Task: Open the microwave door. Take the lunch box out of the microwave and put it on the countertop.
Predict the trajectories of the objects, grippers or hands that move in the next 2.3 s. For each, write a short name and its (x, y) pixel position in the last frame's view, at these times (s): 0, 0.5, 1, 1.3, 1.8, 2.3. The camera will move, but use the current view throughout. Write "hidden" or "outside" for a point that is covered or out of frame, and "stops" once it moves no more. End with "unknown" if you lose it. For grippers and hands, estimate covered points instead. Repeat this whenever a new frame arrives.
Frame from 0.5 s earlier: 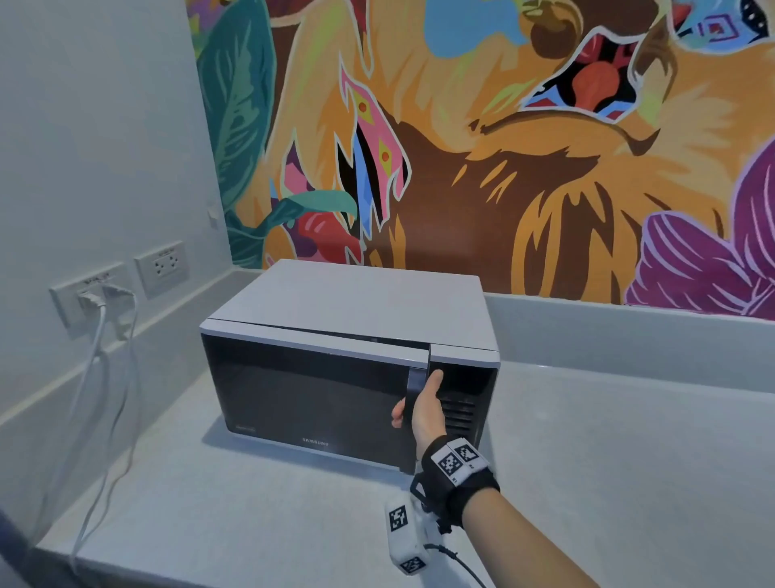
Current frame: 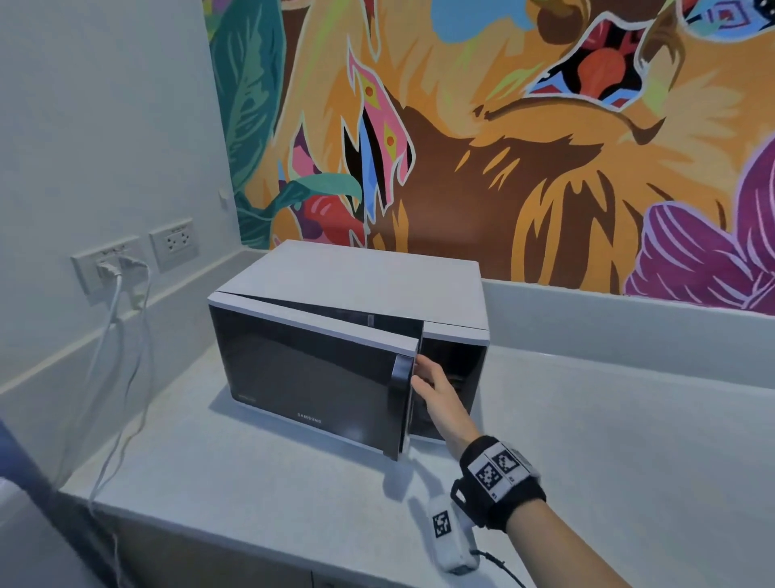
black microwave door: hidden (264, 403) (168, 458) (144, 459) stops

